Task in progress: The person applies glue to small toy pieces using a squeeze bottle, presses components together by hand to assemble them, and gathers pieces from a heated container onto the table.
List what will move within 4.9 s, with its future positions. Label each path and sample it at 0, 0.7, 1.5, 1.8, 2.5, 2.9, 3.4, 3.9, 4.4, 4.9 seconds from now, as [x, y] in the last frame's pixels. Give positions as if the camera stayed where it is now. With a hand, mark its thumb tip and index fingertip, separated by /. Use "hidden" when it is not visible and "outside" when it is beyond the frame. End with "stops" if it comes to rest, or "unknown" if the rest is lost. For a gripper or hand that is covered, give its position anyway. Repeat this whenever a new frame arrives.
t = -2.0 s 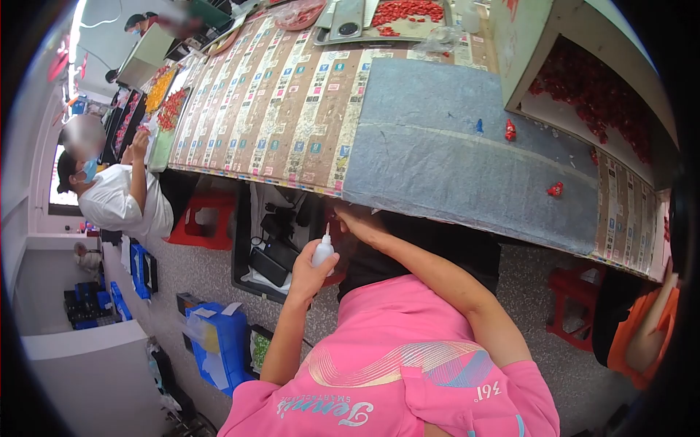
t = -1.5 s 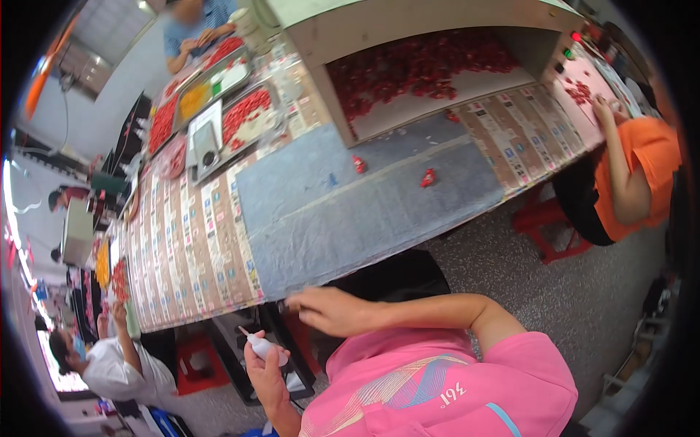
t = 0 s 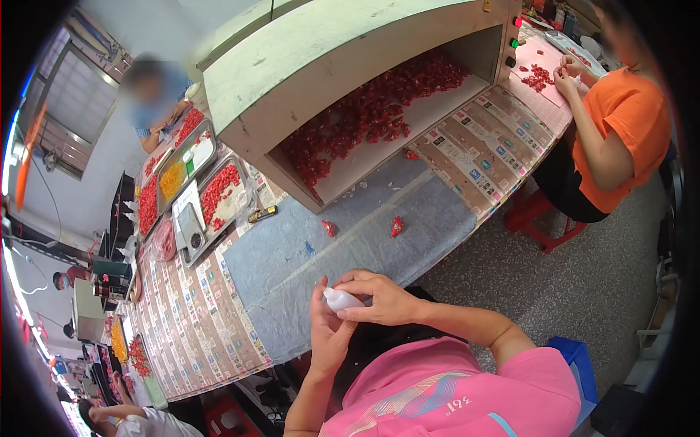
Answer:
white squeeze glue bottle: [342, 300] [271, 279] stops
small red toy part: hidden hidden hidden hidden hidden [391, 195] [377, 202] [364, 248] [367, 253] [376, 261]
left hand: [358, 315]/[324, 280] [285, 278]/[269, 271] [285, 277]/[269, 271] [285, 276]/[269, 270] [286, 280]/[270, 271] [288, 278]/[272, 270] [301, 307]/[269, 298] [368, 250]/[364, 244] [358, 255]/[370, 256] [375, 266]/[381, 264]
right hand: [343, 315]/[334, 292] [328, 107]/[327, 79] [287, 114]/[283, 103] [309, 121]/[303, 111] [340, 137]/[341, 138] [396, 186]/[394, 186] [382, 196]/[375, 200] [375, 242]/[367, 246] [380, 254]/[372, 246] [388, 261]/[389, 257]

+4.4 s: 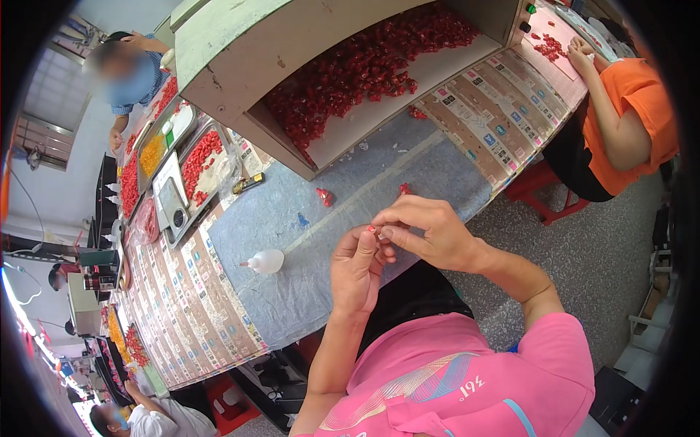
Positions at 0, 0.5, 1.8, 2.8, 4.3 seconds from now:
small red toy part: [374, 231] [384, 240] [387, 246] [383, 236] hidden
left hand: [363, 233]/[377, 232] [383, 245]/[390, 242] [387, 249]/[397, 248] [378, 238]/[393, 243] [399, 260]/[405, 261]
right hand: [390, 232]/[381, 222] [400, 239]/[401, 235] [396, 242]/[400, 240] [444, 274]/[442, 265] [397, 200]/[396, 196]

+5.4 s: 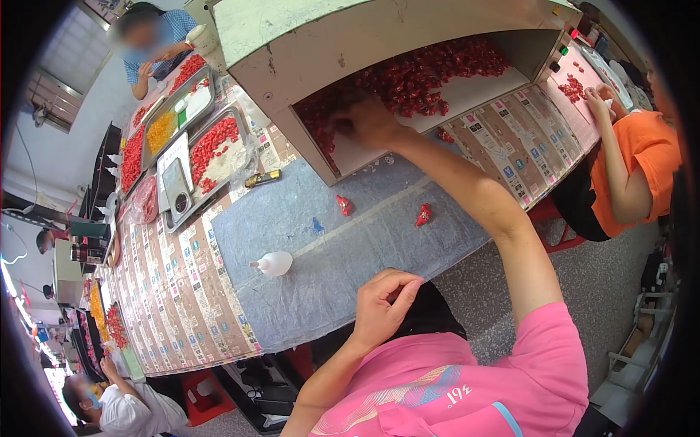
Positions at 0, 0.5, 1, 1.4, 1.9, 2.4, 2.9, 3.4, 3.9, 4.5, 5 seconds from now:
red toy figure: [343, 204] [343, 204] [343, 204] [343, 204] [342, 203] [354, 188] hidden hidden hidden hidden hidden
left hand: [416, 284]/[418, 282] [414, 284]/[418, 282] [415, 283]/[418, 282] [412, 285]/[415, 284] [360, 230]/[358, 212] [360, 207]/[361, 192] [396, 236]/[388, 210] [374, 317]/[377, 302] [356, 339]/[358, 326] [330, 346]/[329, 334] [337, 342]/[336, 330]
right hand: [342, 121]/[334, 115] [347, 121]/[345, 114] [352, 118]/[354, 117] [444, 200]/[438, 195] [421, 217]/[413, 206] [348, 115]/[338, 106] [331, 100]/[326, 96] [366, 107]/[363, 103] [453, 246]/[444, 244] [449, 115]/[445, 98] [437, 133]/[437, 119]

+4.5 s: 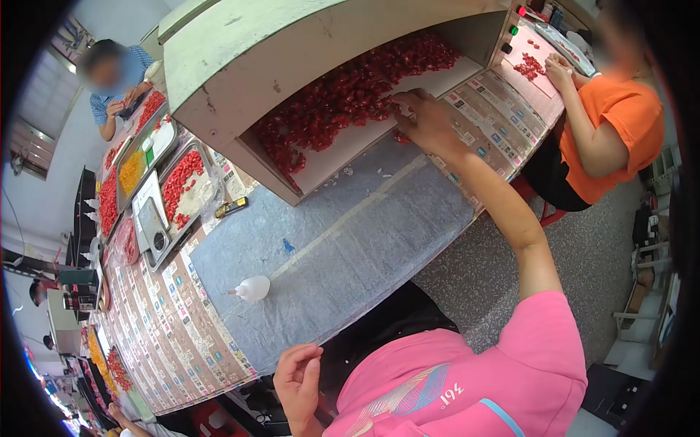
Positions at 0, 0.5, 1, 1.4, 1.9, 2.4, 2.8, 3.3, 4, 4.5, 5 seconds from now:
white squeeze glue bottle: [253, 288] [253, 288] [253, 288] [253, 288] [253, 288] [253, 288] [252, 289] [316, 299] [393, 254] [392, 270] [379, 290]
handful of red toy figures: hidden hidden hidden hidden hidden [326, 132] [303, 244] [320, 236] stops
left hand: [318, 360]/[315, 349] [324, 356]/[321, 344] [302, 355]/[299, 345] [295, 355]/[292, 345] [266, 342]/[264, 334] [252, 329]/[245, 320] [265, 291]/[240, 277] [327, 301]/[299, 276] [286, 248]/[290, 228] [319, 304]/[319, 286] [318, 318]/[318, 298]
right hand: [401, 116]/[395, 101] [391, 136]/[389, 123] [341, 109]/[347, 76] [296, 102]/[290, 71] [297, 93]/[291, 77] [325, 142]/[312, 126] [310, 258]/[292, 249] [335, 310]/[321, 284] [387, 269]/[381, 247] [383, 288]/[387, 254] [373, 308]/[376, 275]

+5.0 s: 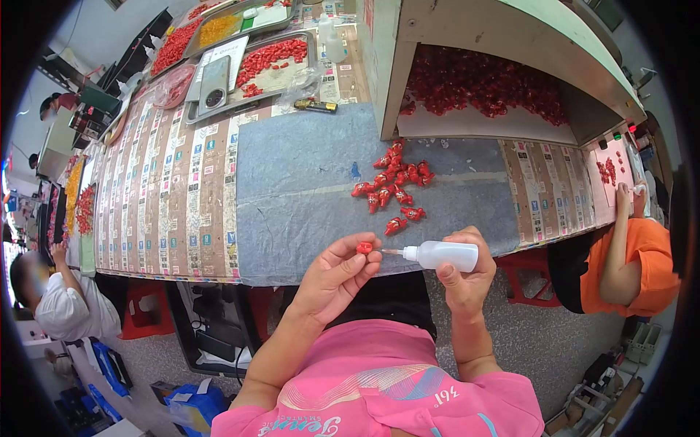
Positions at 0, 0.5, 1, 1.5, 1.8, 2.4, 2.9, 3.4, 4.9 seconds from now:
white squeeze glue bottle: [444, 256] [434, 252] [434, 252] [432, 253] [433, 253] [436, 257] [434, 258] [432, 255] [433, 198]
red toy figure: [364, 249] [363, 244] [364, 245] [365, 246] [364, 247] [366, 247] [366, 248] [366, 247] [355, 265]
left hand: [359, 253]/[368, 234] [360, 251]/[368, 234] [364, 255]/[368, 237] [365, 257]/[368, 239] [364, 256]/[367, 239] [365, 257]/[368, 239] [367, 259]/[369, 239] [366, 257]/[370, 239] [349, 275]/[355, 252]
right hand: [435, 269]/[448, 241] [425, 264]/[438, 238] [424, 264]/[437, 238] [422, 267]/[435, 240] [423, 265]/[437, 239] [427, 268]/[440, 244] [424, 270]/[437, 245] [423, 267]/[436, 243] [452, 119]/[444, 110]

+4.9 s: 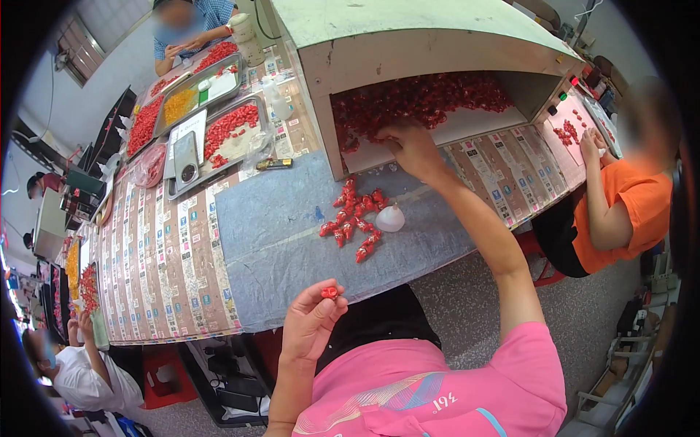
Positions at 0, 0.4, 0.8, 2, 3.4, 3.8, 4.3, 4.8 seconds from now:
red toy figure: [330, 293] [323, 296] [338, 292] [345, 302] [349, 305] [347, 306] [346, 304] [346, 298]
small red toy part: hidden hidden [394, 268] [359, 299] [357, 306] [356, 306] [353, 305] [353, 301]
left hand: [327, 302]/[328, 282] [321, 306]/[322, 286] [327, 296]/[336, 280] [337, 304]/[335, 288] [346, 310]/[341, 302] [342, 314]/[336, 304] [342, 312]/[335, 303] [342, 306]/[335, 298]
right hand: [390, 144]/[382, 138] [392, 138]/[387, 128] [401, 267]/[395, 257] [362, 304]/[359, 291] [365, 305]/[362, 298] [362, 307]/[358, 294] [359, 305]/[357, 298] [359, 298]/[356, 293]

